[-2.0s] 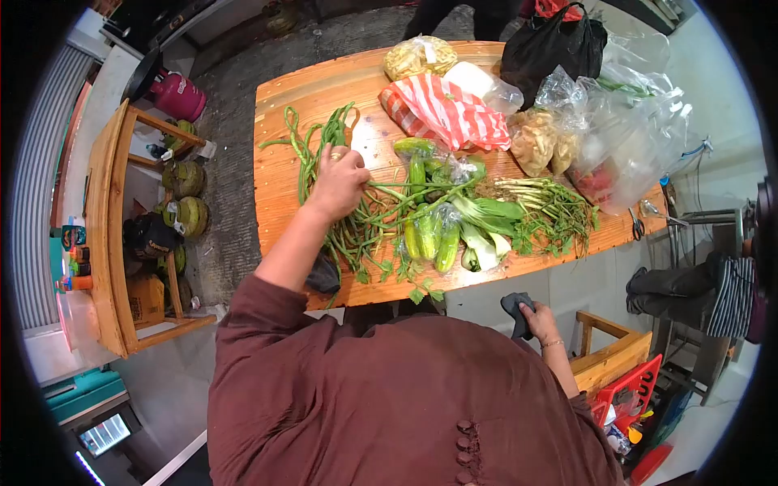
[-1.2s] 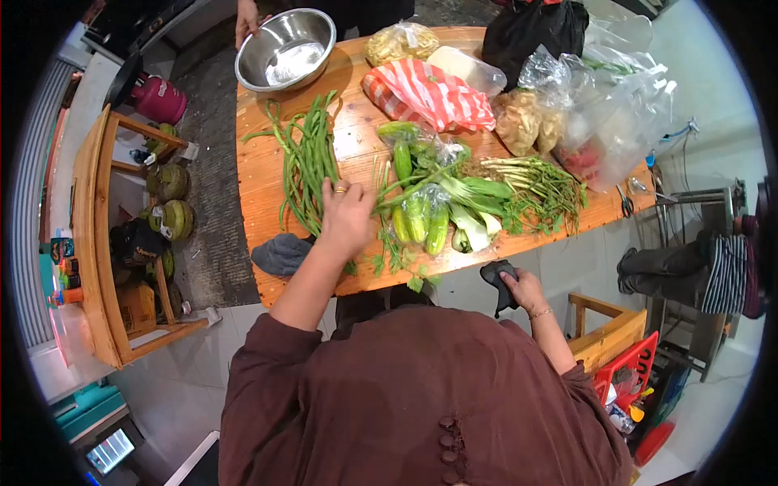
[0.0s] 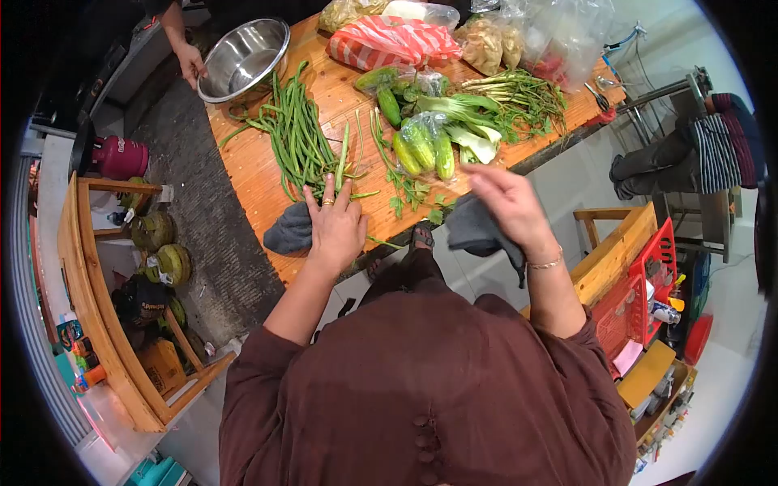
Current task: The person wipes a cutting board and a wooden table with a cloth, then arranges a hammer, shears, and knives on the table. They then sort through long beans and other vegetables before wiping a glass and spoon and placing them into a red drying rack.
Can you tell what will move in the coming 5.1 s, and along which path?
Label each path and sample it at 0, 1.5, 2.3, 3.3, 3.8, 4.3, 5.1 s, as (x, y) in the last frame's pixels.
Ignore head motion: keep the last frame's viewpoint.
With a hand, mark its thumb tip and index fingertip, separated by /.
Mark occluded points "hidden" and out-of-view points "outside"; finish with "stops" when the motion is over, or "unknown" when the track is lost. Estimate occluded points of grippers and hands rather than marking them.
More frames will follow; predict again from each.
dark grey-blue wiping cloth: (479, 228) (408, 248) (437, 284) (422, 270) (435, 282) (516, 229) (491, 180)
small bunch of leafy celery stalks: (399, 176) (399, 176) (389, 181) (382, 170) (381, 175) (365, 174) (459, 146)
left hand: (364, 219)/(355, 206) (371, 182)/(361, 180) (385, 141)/(369, 140) (334, 169)/(320, 157) (377, 138)/(360, 147) (348, 120)/(345, 127) (458, 160)/(465, 165)
right hand: (465, 183)/(461, 157) (410, 216)/(416, 214) (431, 258)/(437, 249) (419, 231)/(427, 227) (426, 252)/(439, 254) (508, 201)/(512, 205) (464, 142)/(463, 155)

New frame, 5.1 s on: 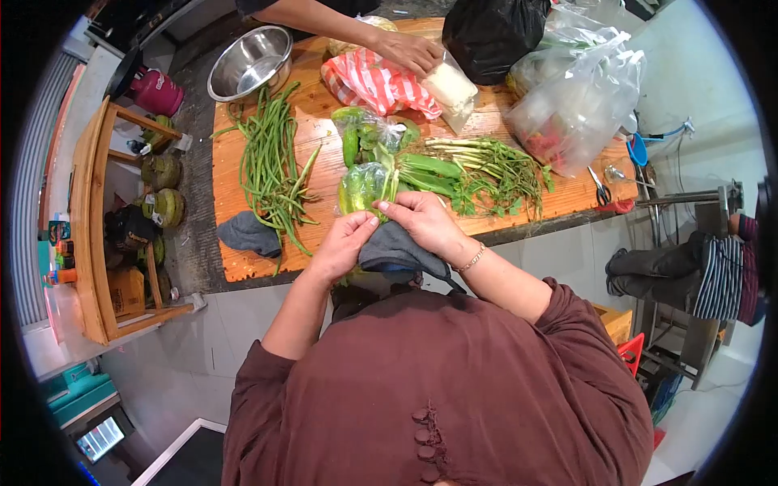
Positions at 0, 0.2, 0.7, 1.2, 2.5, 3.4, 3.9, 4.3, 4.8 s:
dark grey-blue wiping cloth: (399, 252) (404, 265) (449, 285) (506, 205) (436, 299) (444, 250) (421, 282) (416, 273) (395, 283)
small bunch of leafy celery stalks: (381, 209) (374, 223) (400, 225) (487, 145) (502, 150) stops
head of bok choy: (428, 174) (428, 174) (428, 174) (428, 174) (428, 174) (417, 171) (426, 169) (443, 181) (443, 181)
clear bag of sliced yellow vegetables: (359, 36) (359, 36) (359, 36) (359, 36) (359, 36) (359, 36) (359, 36) (359, 36) (306, 124)
left hand: (375, 222)/(382, 228) (372, 230)/(378, 234) (389, 199)/(396, 207) (436, 140)/(425, 143) (386, 249)/(377, 238) (386, 196)/(392, 178) (405, 186)/(400, 167) (363, 174)/(338, 143) (307, 140)/(279, 128)
right hand: (381, 207)/(382, 218) (378, 224)/(380, 235) (435, 250)/(440, 243) (502, 171)/(517, 147) (409, 272)/(405, 228) (448, 210)/(451, 208) (425, 248)/(435, 233) (420, 237)/(432, 225) (398, 250)/(409, 239)

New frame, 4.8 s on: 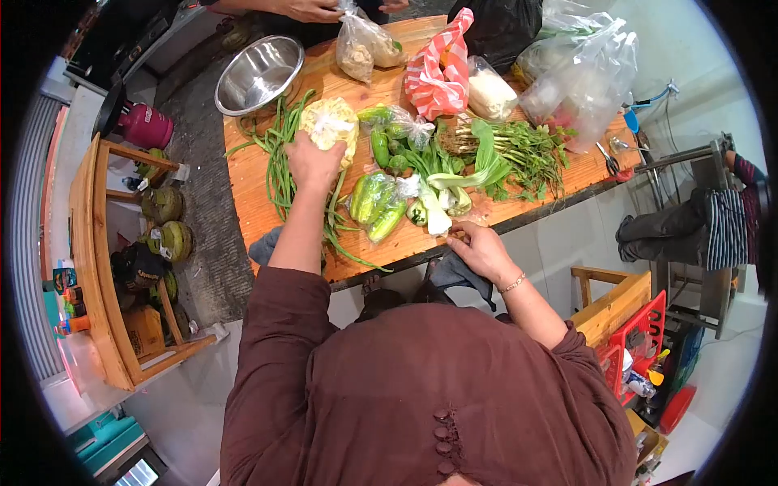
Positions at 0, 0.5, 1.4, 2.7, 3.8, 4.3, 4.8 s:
dark grey-blue wiping cloth: (457, 272) (463, 271) (475, 310) (502, 428) hidden hidden hidden
clear bag of sliced yellow vegetables: (328, 131) (307, 149) (347, 147) stops
left hand: (339, 145)/(305, 136) (280, 175)/(285, 148) (357, 205)/(340, 176) (373, 256)/(366, 263) (400, 223)/(379, 204) (414, 259)/(408, 258) (462, 261)/(460, 256)
right hand: (450, 241)/(455, 230) (459, 241)/(465, 233) (479, 269)/(484, 272) (484, 348)/(485, 349) (541, 317)/(546, 316) (528, 317)/(533, 316) (520, 335)/(524, 336)

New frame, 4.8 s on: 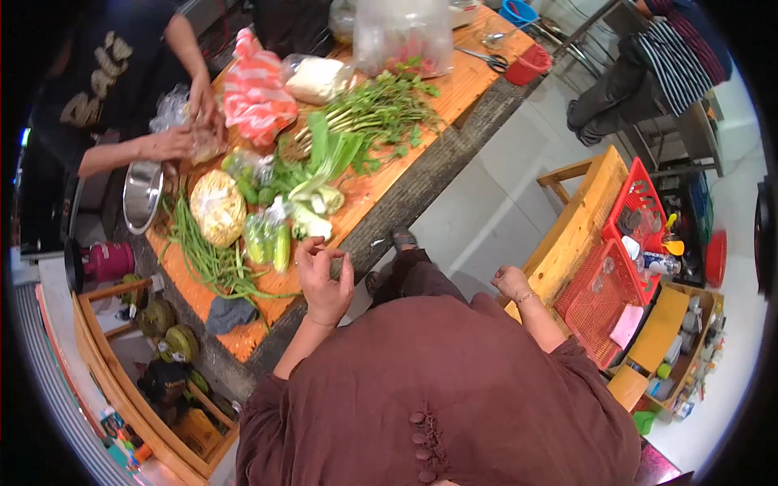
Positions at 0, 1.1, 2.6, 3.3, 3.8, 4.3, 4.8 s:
black-handled scissors: (487, 58) (487, 58) (469, 47) (471, 52) outside outside outside
clear drinking glass: (492, 40) (492, 40) (544, 60) (547, 64) (556, 67) (567, 79) (549, 73)
metal spoon: (503, 35) (503, 35) (561, 67) (562, 70) (570, 74) (579, 87) (568, 82)
left hand: (345, 257)/(338, 255) (513, 39)/(506, 35) (491, 62)/(489, 56) (479, 71)/(473, 49) outside outside (555, 73)/(556, 42)
right hand: (492, 282)/(498, 279) (546, 128)/(548, 128) (554, 63)/(558, 57) (554, 65)/(560, 61) (562, 69)/(567, 66) (573, 81)/(579, 79) (565, 76)/(569, 71)

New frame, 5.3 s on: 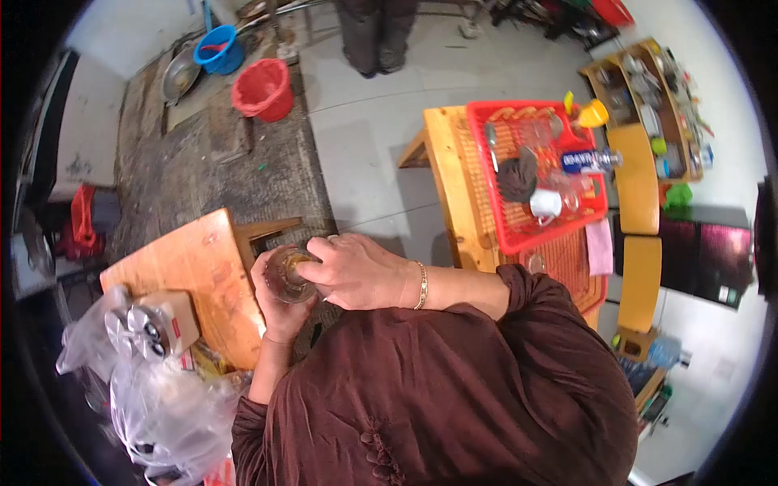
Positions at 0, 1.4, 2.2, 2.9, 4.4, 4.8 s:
dark grey-blue wiping cloth: hidden (533, 367) (342, 236) (151, 227) (89, 304) (104, 292)
clear drinking glass: (291, 273) (372, 325) (226, 393) (179, 403) (150, 398) (165, 400)
metal spoon: (311, 289) (357, 318) (238, 393) (192, 426) (151, 414) (164, 411)
left hand: (320, 284)/(274, 250) (400, 319)/(357, 313) (257, 376)/(197, 389) (192, 373)/(163, 411) (146, 364)/(154, 423) (160, 369)/(172, 430)
right hand: (327, 290)/(312, 271) (530, 360)/(541, 362) (371, 251)/(350, 235) (162, 221)/(160, 221) (90, 294)/(90, 300) (107, 281)/(106, 285)

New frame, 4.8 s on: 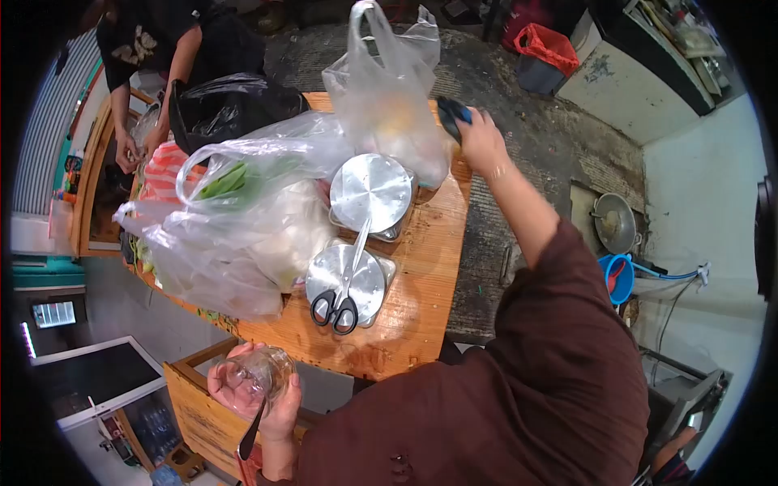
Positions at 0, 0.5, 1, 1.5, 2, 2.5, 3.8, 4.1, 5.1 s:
dark grey-blue wiping cloth: (453, 117) (440, 206) (413, 338) (272, 352) (303, 348) (463, 334) (357, 343) (366, 348) (292, 384)
clear drinking glass: (258, 378) (267, 411) (251, 440) (251, 457) (245, 451) (244, 446) (242, 439) (237, 444) (287, 482)
metal spoon: (252, 429) (281, 448) (273, 452) (267, 469) (260, 462) (253, 456) (251, 443) (252, 449) (289, 475)
left hand: (294, 378)/(219, 360) (301, 405)/(234, 394) (278, 437)/(227, 430) (273, 452)/(229, 449) (268, 448)/(224, 443) (269, 446)/(223, 436) (266, 437)/(221, 429) (260, 443)/(217, 435) (302, 476)/(272, 485)
right hand: (464, 135)/(461, 124) (455, 219)/(456, 211) (422, 354)/(413, 348) (278, 368)/(271, 363) (313, 363)/(302, 352) (478, 330)/(470, 328) (377, 354)/(358, 318) (384, 361)/(363, 329) (311, 385)/(296, 382)

